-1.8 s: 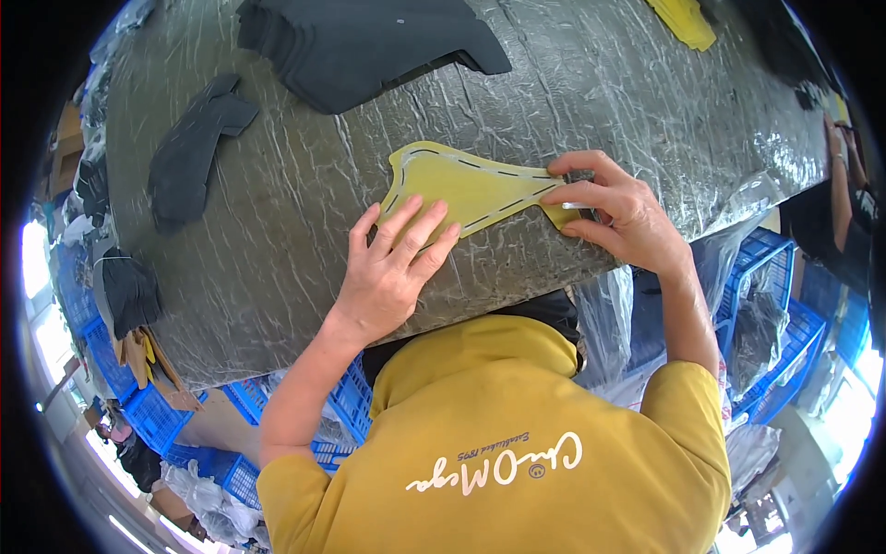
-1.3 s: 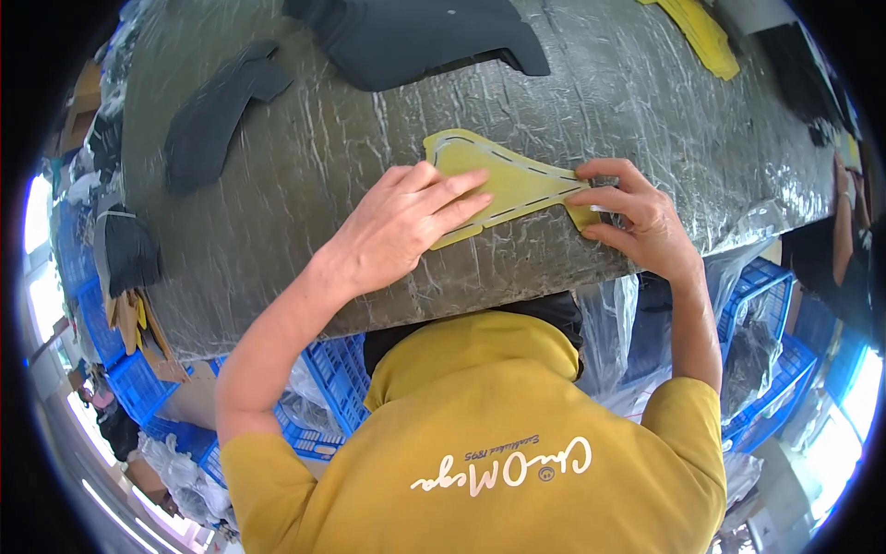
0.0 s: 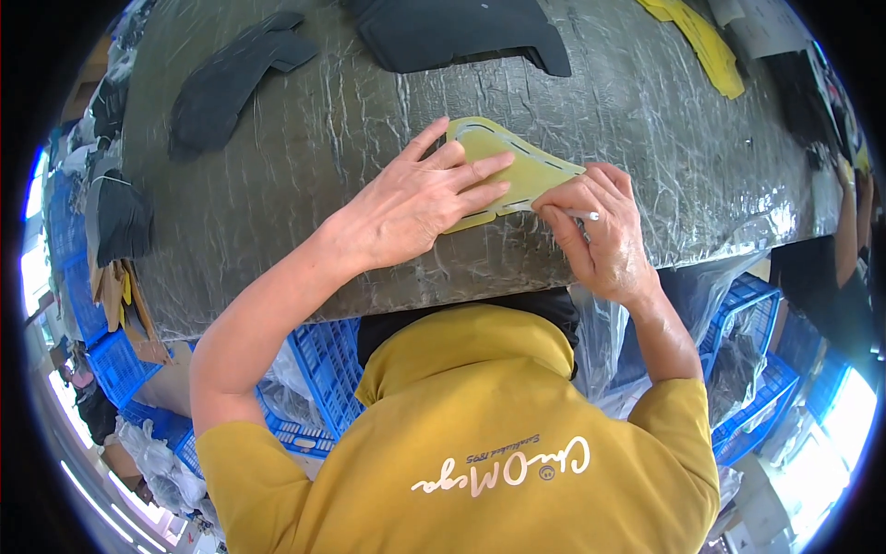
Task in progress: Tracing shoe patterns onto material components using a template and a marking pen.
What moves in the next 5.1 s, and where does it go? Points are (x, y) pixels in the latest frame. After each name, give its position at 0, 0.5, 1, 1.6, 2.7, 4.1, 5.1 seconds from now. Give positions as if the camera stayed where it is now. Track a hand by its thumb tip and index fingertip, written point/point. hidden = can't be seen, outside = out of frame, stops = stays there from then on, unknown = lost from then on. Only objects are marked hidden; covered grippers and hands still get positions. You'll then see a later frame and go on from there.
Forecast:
yellow slotted pattern template: (509, 169) (518, 175) (519, 174) (463, 156) (486, 158) (510, 171) (516, 172)
silver marking pen: (574, 213) (617, 202) (636, 191) (499, 155) (521, 106) (608, 171) (599, 169)
left hand: (443, 202)/(502, 182) (441, 200)/(494, 183) (466, 222)/(493, 190) (491, 226)/(508, 188) (493, 227)/(497, 200) (472, 218)/(487, 196) (466, 216)/(490, 190)
right hand: (544, 212)/(543, 206) (596, 193)/(594, 191) (628, 183)/(623, 183) (484, 162)/(480, 159) (501, 107)/(500, 106) (593, 164)/(591, 166) (600, 177)/(601, 165)

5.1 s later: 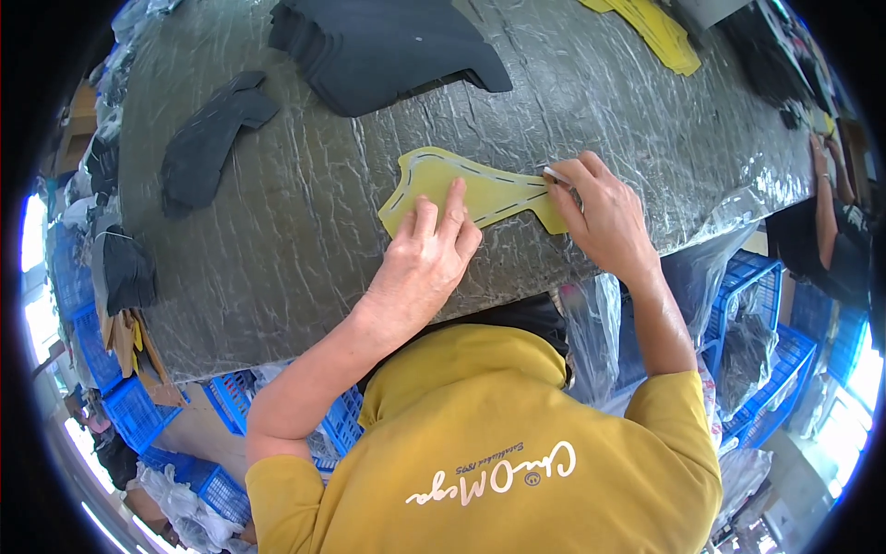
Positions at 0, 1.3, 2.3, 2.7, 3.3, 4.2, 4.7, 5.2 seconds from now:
yellow slotted pattern template: (473, 191) (641, 29) (583, 38) (574, 60) (564, 49) (607, 29) (482, 260) (478, 282)
silver marking pen: (555, 173) hidden hidden (653, 118) (647, 109) (668, 108) (603, 221) (592, 223)
black shoe material piece: hidden hidden hidden hidden (416, 65) (462, 150) (475, 180) (494, 197)
left hand: (435, 240)/(453, 212) (189, 198)/(167, 191) (319, 19)/outside (334, 1)/outside (400, 152)/(399, 97) (407, 195)/(425, 148) (437, 249)/(450, 206) (446, 223)/(488, 179)
right hand: (557, 182)/(557, 170) (666, 111)/(654, 101) (639, 102)/(630, 100) (639, 121)/(630, 111) (632, 105)/(623, 96) (661, 112)/(647, 97) (573, 232)/(568, 224) (563, 241)/(560, 234)

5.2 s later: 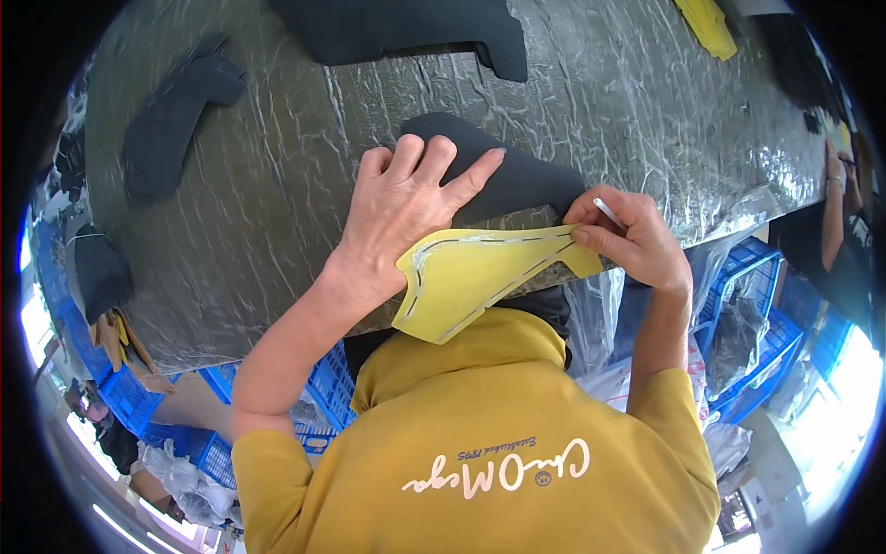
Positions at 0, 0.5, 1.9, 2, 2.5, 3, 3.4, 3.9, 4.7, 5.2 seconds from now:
yellow slotted pattern template: (478, 270) (474, 258) (475, 180) (474, 180) (473, 176) (475, 175) (475, 179) (468, 148) (486, 151) (485, 144)
silver marking pen: (609, 213) (613, 208) (601, 172) (599, 173) (588, 200) (589, 211) (591, 216) (588, 177) (590, 173) (584, 166)
black shoe material piece: (501, 177) (456, 172) hidden hidden hidden hidden hidden hidden hidden hidden
left hand: (442, 203)/(495, 154) (369, 168)/(369, 138) (423, 244)/(438, 213) (423, 244)/(442, 214) (414, 242)/(451, 215) (409, 246)/(452, 219) (412, 243)/(453, 212) (407, 212)/(450, 179) (402, 188)/(474, 158) (405, 189)/(473, 156)
right hand: (576, 229)/(572, 221) (578, 228)/(574, 221) (571, 176)/(566, 158) (572, 179)/(568, 161) (578, 232)/(570, 190) (579, 231)/(566, 195) (584, 229)/(565, 198) (581, 197)/(562, 162) (581, 197)/(560, 163) (544, 165)/(538, 163)

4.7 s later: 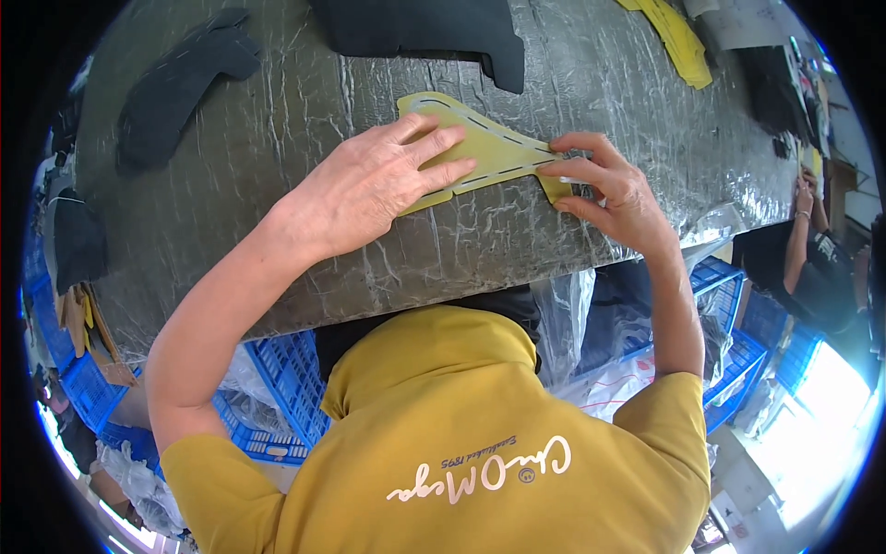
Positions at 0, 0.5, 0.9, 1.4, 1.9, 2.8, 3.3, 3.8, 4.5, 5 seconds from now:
yellow slotted pattern template: (478, 152) (479, 146) (473, 142) (473, 144) (476, 147) (478, 151) (472, 148) (422, 138) (453, 134) (453, 138)
silver marking pen: (570, 180) (572, 165) (472, 199) (518, 182) (530, 178) (583, 161) (608, 146) (445, 119) (472, 77) (497, 89)
left hand: (395, 179)/(467, 157) (398, 181)/(466, 155) (403, 181)/(467, 159) (398, 181)/(473, 158) (394, 177)/(469, 159) (389, 176)/(466, 158) (430, 200)/(461, 163) (456, 201)/(473, 172) (457, 206)/(468, 171) (445, 204)/(468, 168)
right hand: (560, 202)/(544, 169) (536, 162)/(531, 161) (456, 206)/(451, 196) (498, 181)/(499, 177) (510, 178)/(516, 172) (576, 153)/(579, 154) (605, 135)/(599, 138) (433, 120)/(431, 123) (451, 81)/(452, 83) (484, 84)/(478, 85)

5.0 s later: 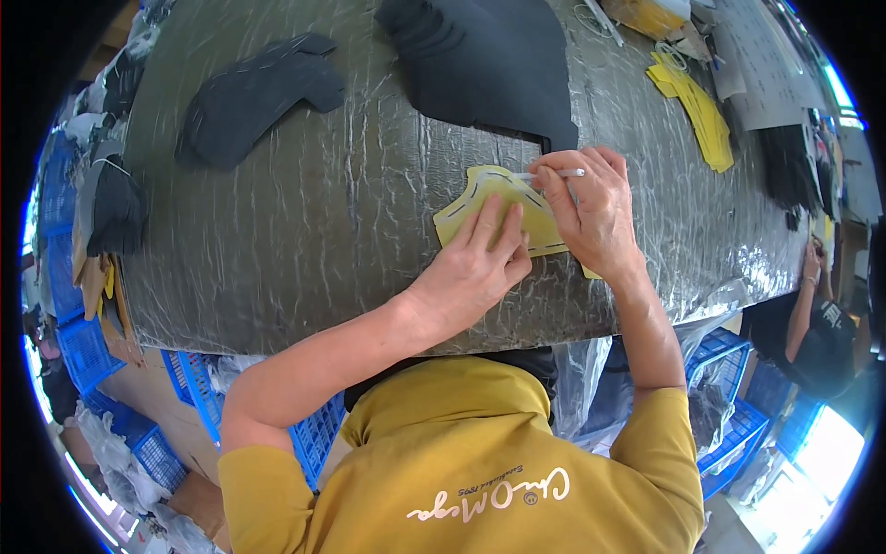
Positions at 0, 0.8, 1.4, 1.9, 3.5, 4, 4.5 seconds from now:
yellow slotted pattern template: (507, 208) (507, 211) (519, 219) (517, 219) (672, 120) (662, 109) (514, 233)
silver marking pen: (554, 173) (574, 203) (618, 230) (623, 233) hidden (695, 187) (620, 234)
black shoe material piece: hidden hidden hidden hidden (304, 119) (248, 103) (248, 103)
black shoe material piece: hidden hidden hidden hidden (498, 85) (494, 88) (532, 269)
left hand: (492, 266)/(516, 238) (477, 266)/(510, 239) (469, 259)/(508, 233) (465, 257)/(507, 231) (265, 172)/(245, 142) (447, 139)/(461, 93) (428, 262)/(432, 213)
right hand: (544, 168)/(538, 168) (563, 200)/(565, 202) (607, 225)/(609, 227) (618, 229)/(612, 231) (691, 190)/(684, 175) (687, 183)/(680, 170) (601, 238)/(598, 225)

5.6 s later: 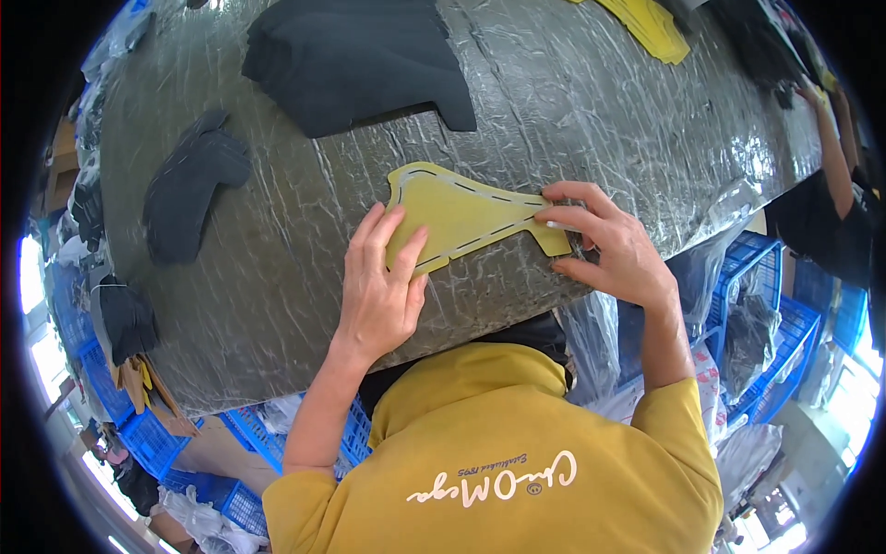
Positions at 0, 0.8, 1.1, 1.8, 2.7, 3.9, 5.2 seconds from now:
yellow slotted pattern template: (460, 215) (461, 211) (464, 214) (462, 211) (472, 210) (471, 202) (481, 209)
silver marking pen: (561, 226) (570, 223) (572, 229) (574, 226) (564, 219) (520, 233) (577, 209)
left hand: (415, 273)/(424, 229) (409, 270)/(436, 242) (416, 276)/(444, 243) (415, 275)/(444, 239) (411, 247)/(462, 218) (429, 244)/(474, 219) (411, 246)/(467, 218)
right hand: (560, 256)/(547, 216) (575, 252)/(543, 213) (575, 255)/(543, 214) (574, 250)/(545, 213) (569, 245)/(545, 214) (499, 235)/(493, 233) (568, 199)/(565, 204)

